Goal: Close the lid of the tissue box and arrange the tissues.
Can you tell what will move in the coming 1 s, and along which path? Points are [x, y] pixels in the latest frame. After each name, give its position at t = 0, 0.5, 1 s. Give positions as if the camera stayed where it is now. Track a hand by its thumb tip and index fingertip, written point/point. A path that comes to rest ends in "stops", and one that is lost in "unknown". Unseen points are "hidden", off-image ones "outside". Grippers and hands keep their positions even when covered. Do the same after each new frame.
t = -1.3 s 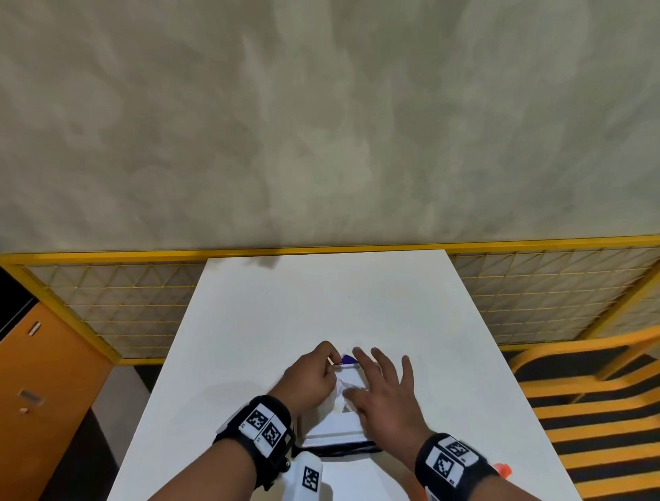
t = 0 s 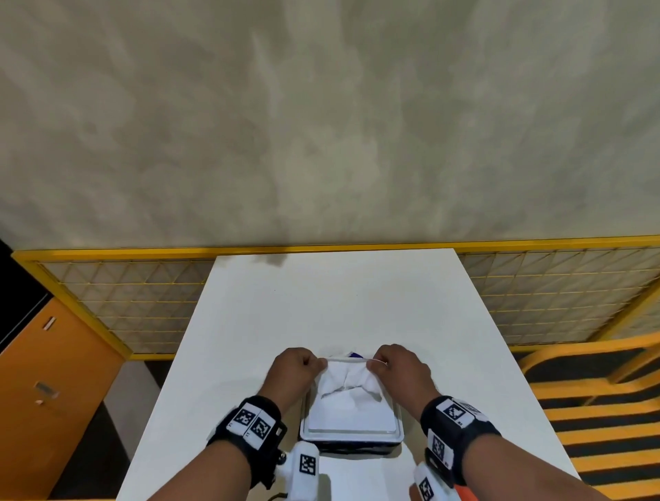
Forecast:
tissue box with white lid: [352, 407] [350, 411] [350, 379]
left hand: [323, 361]/[309, 375] [325, 409]/[308, 410] [323, 378]/[315, 389]
right hand: [373, 361]/[378, 372] [383, 411]/[386, 401] [379, 382]/[380, 374]

